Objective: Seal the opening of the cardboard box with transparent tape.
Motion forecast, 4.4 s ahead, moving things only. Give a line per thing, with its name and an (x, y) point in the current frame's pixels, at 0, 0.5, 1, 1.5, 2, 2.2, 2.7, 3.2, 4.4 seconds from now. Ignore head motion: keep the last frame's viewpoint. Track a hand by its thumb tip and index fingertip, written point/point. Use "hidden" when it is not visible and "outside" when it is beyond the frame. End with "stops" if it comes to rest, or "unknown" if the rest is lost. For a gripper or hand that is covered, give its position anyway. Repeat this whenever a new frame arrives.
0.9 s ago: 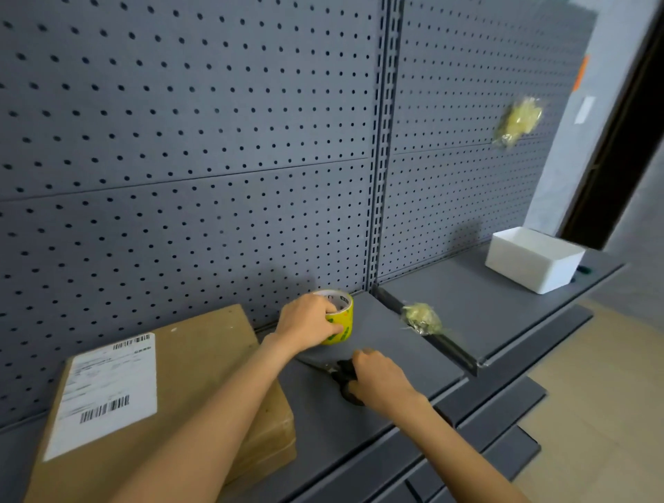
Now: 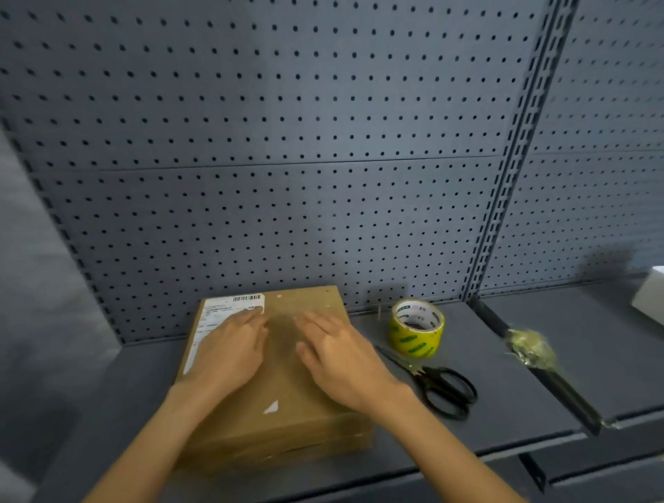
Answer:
left hand: (265, 321)/(269, 303) (247, 334)/(251, 307) (244, 337)/(247, 310) (250, 336)/(252, 310) (282, 363)/(301, 330) (283, 362)/(301, 329) (283, 355)/(299, 327) (268, 346)/(271, 312) (231, 389)/(229, 349)
right hand: (299, 337)/(295, 309) (268, 372)/(271, 332) (306, 343)/(317, 309) (309, 348)/(320, 334) (308, 349)/(319, 321) (310, 352)/(320, 348) (299, 311)/(313, 287) (274, 363)/(272, 331) (277, 379)/(278, 341)

